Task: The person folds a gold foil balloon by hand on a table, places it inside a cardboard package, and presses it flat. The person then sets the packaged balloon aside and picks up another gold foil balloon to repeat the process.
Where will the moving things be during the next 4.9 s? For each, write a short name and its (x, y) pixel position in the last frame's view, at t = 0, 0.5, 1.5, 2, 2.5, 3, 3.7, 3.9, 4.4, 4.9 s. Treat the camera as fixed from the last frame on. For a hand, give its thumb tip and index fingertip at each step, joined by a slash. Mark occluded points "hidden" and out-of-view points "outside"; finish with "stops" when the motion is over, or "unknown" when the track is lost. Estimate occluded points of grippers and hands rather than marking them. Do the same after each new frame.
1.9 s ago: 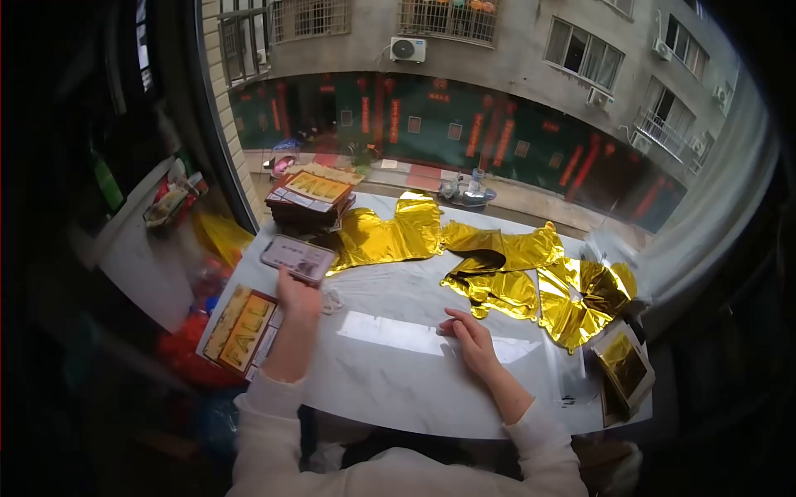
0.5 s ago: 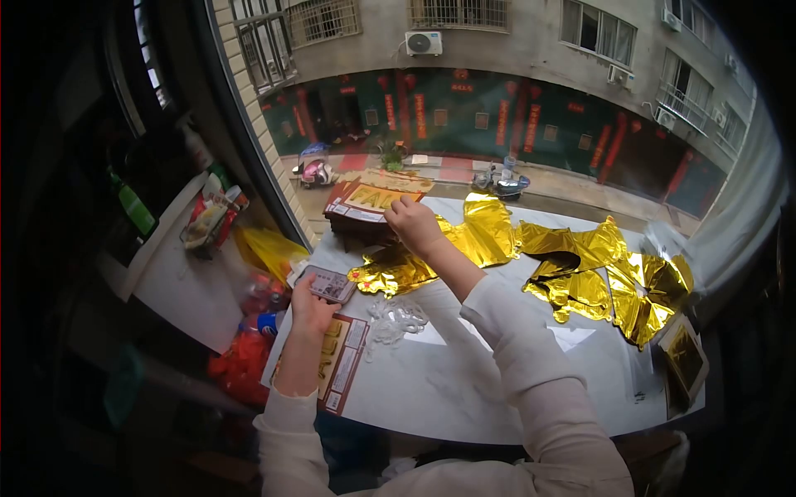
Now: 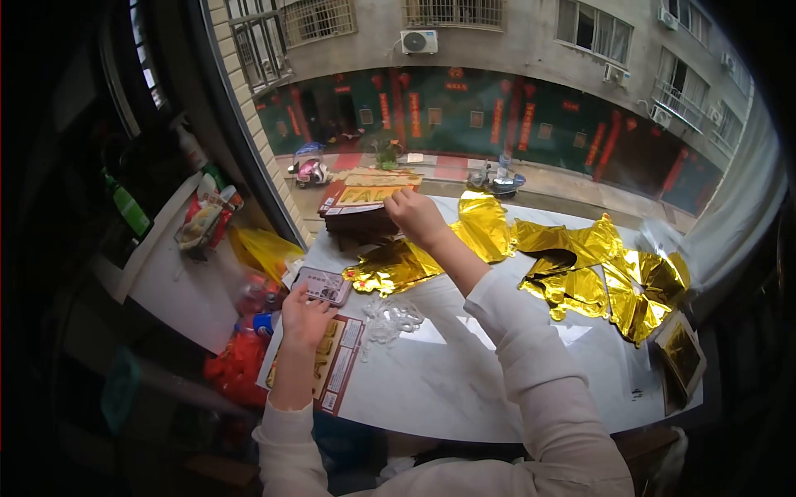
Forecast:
FALL printed package card: (369, 194) (308, 224) (317, 289) stops
left hand: (303, 280)/(313, 286) (289, 291)/(282, 279) (329, 315)/(319, 293) (332, 318)/(321, 297) (332, 319)/(320, 298) (331, 318)/(320, 297) (320, 310)/(309, 288) (316, 306)/(305, 284) (446, 339)/(440, 299) (605, 370)/(611, 340)
right hand: (395, 212)/(395, 210) (342, 269)/(347, 269) (380, 271)/(371, 254) (346, 255)/(357, 253) (348, 243)/(359, 254) (350, 250)/(358, 258) (394, 320)/(401, 306) (511, 333)/(519, 331) (616, 329)/(615, 328) (614, 321)/(615, 323)

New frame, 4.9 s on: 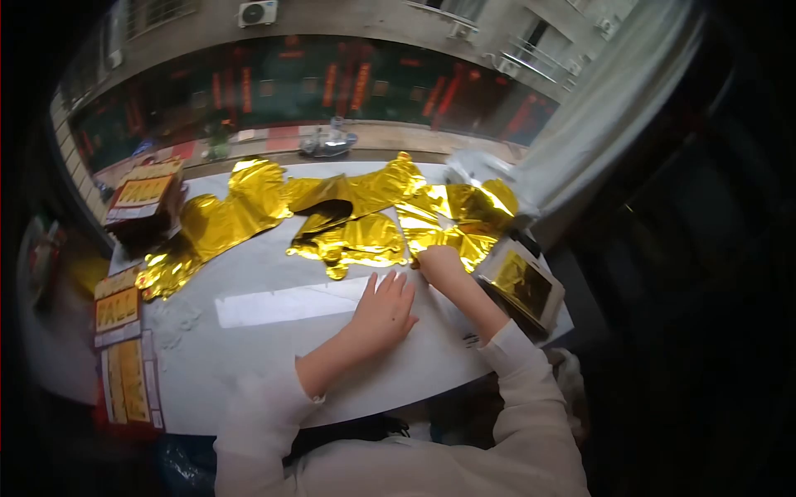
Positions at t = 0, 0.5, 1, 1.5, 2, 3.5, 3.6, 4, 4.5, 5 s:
black cable: hidden hidden (391, 440) (418, 434) (410, 440) (389, 412) (387, 411) (405, 425) (412, 420) (412, 420)
left hand: (413, 323)/(411, 289) (344, 469)/(362, 459) (321, 442)/(321, 427) (330, 469)/(331, 461) (316, 394)/(313, 383) (360, 431)/(348, 413) (358, 429)/(345, 414) (353, 437)/(343, 421) (367, 446)/(366, 418) (345, 439)/(341, 424)
right hand: (423, 264)/(425, 266) (392, 397)/(400, 389) (390, 451)/(392, 433) (448, 454)/(433, 442) (430, 462)/(411, 452) (389, 418)/(385, 410) (392, 423)/(388, 411) (403, 438)/(401, 425) (441, 466)/(435, 467) (436, 346)/(442, 342)

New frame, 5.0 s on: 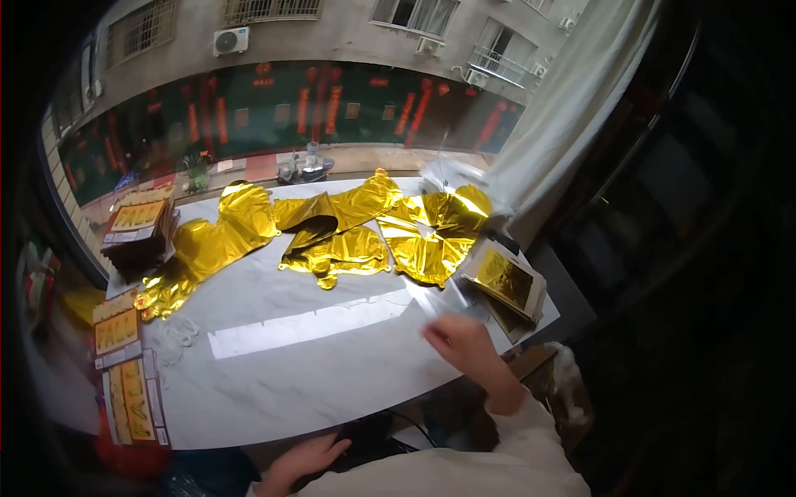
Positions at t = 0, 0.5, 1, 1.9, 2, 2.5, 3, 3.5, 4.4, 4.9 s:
gold foil letter A balloon: (429, 231) (429, 231) (428, 230) (444, 214) (485, 165) (437, 180) (302, 379) (330, 363) (333, 351) (333, 351)
gold foil letter L balloon: (326, 244) (326, 244) (326, 244) (326, 244) (326, 244) (326, 244) (326, 244) (326, 244) (338, 241) (343, 242)
left hand: (350, 443)/(344, 431) (393, 372)/(395, 354) (410, 296)/(402, 265) (411, 296)/(409, 271) (410, 296)/(409, 271) (405, 292)/(405, 266) (194, 305)/(240, 304) (243, 285)/(245, 279) (311, 249)/(306, 233) (335, 240)/(319, 211)
right hand: (426, 339)/(432, 336) (408, 273)/(411, 274) (407, 265)/(412, 259) (498, 169)/(491, 169) (538, 155)/(533, 151) (429, 242)/(425, 235) (391, 372)/(381, 369) (401, 341)/(395, 334) (335, 280)/(329, 269) (317, 277)/(323, 271)

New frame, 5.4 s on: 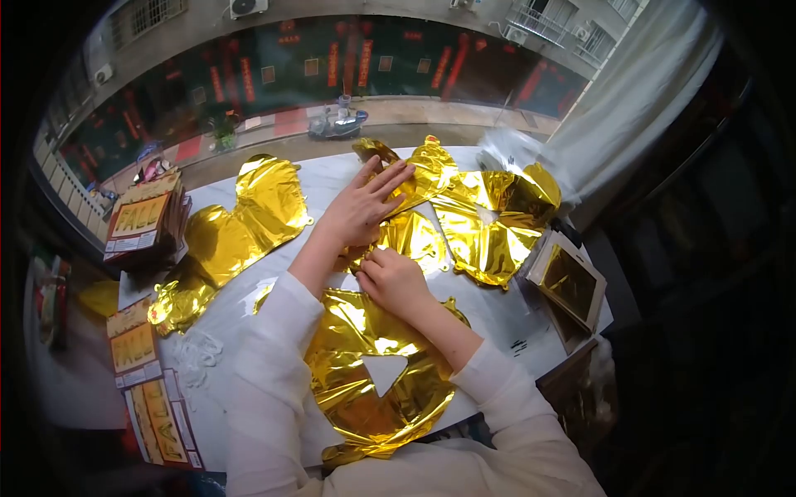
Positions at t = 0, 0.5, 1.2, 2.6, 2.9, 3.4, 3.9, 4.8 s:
gold foil letter L balloon: (396, 227) (390, 226) (362, 222) (346, 221) (342, 219) (345, 213) (436, 217) (367, 365)
left hand: (374, 221)/(405, 198) (364, 195)/(370, 167) (318, 180)/(326, 155) (343, 323)/(342, 291) (351, 331)/(347, 299) (350, 289)/(348, 264) (350, 295)/(348, 261) (343, 432)/(347, 401)
right hand: (361, 275)/(364, 270) (363, 274)/(369, 273) (364, 273)/(373, 275) (368, 268)/(371, 263) (361, 278)/(369, 270) (386, 233)/(384, 218) (502, 194)/(511, 187) (478, 350)/(464, 346)

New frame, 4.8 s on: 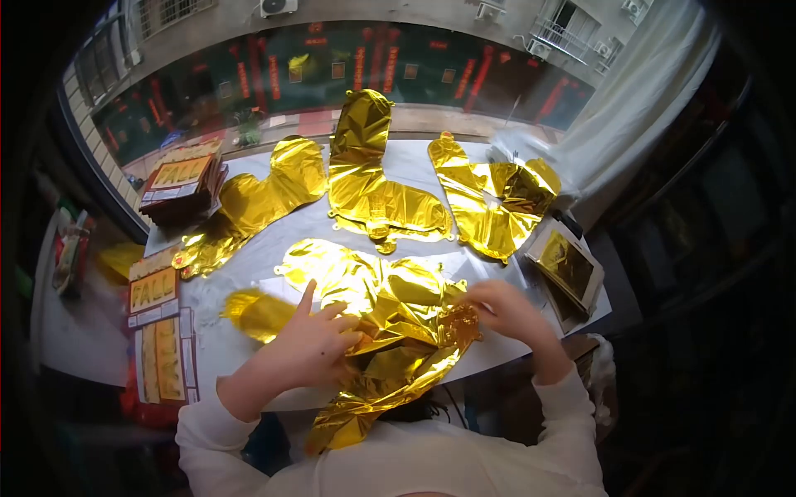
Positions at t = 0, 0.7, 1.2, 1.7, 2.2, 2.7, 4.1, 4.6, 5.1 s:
gold foil letter L balloon: (373, 304) (373, 309) (373, 309) (373, 309) (373, 309) hidden (348, 348) (271, 353) (237, 355)
gold foil letter L balloon: (367, 193) (365, 187) (384, 180) (525, 147) (460, 213) (356, 332) (348, 323) (261, 310) (215, 283)
left hand: (343, 372)/(351, 341) (367, 229)/(369, 221) (371, 213)/(374, 207) (379, 203)/(377, 204) (341, 309)/(346, 273) (265, 368)/(270, 366) (334, 391)/(333, 360) (352, 382)/(300, 333) (227, 381)/(213, 359)
right hand: (475, 308)/(462, 303) (390, 228)/(390, 224) (405, 149)/(403, 140) (658, 125)/(660, 107) (586, 135)/(584, 109) (480, 322)/(472, 320) (428, 258)/(422, 247) (263, 255)/(269, 228) (323, 212)/(284, 226)

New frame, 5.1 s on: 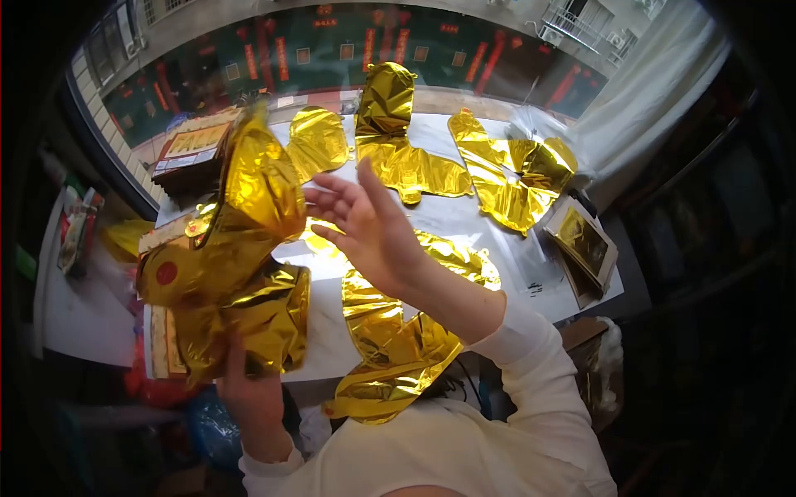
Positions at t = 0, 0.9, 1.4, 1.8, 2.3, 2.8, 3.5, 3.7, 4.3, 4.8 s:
gold foil letter L balloon: (255, 321) (402, 313) (411, 308) (410, 319) hidden hidden hidden hidden hidden hidden
gold foil letter L balloon: (236, 242) (396, 294) (406, 281) (404, 299) (394, 290) (396, 290) (389, 288) (395, 298) (399, 296) (392, 290)
left hand: (244, 348)/(229, 325) (287, 325)/(299, 306) (326, 329)/(332, 300) (308, 328)/(313, 318) (291, 317)/(293, 322) (292, 323)/(289, 316) (276, 302)/(265, 283) (277, 306)/(267, 286) (287, 302)/(279, 285) (290, 293)/(284, 295)
right hand: (362, 163)/(314, 182) (466, 280)/(466, 280) (472, 271)/(473, 272) (478, 263)/(479, 266) (480, 266)/(478, 265) (483, 258)/(481, 249) (482, 256)/(483, 257) (481, 258)/(485, 260) (489, 260)/(489, 249) (488, 267)/(490, 249)

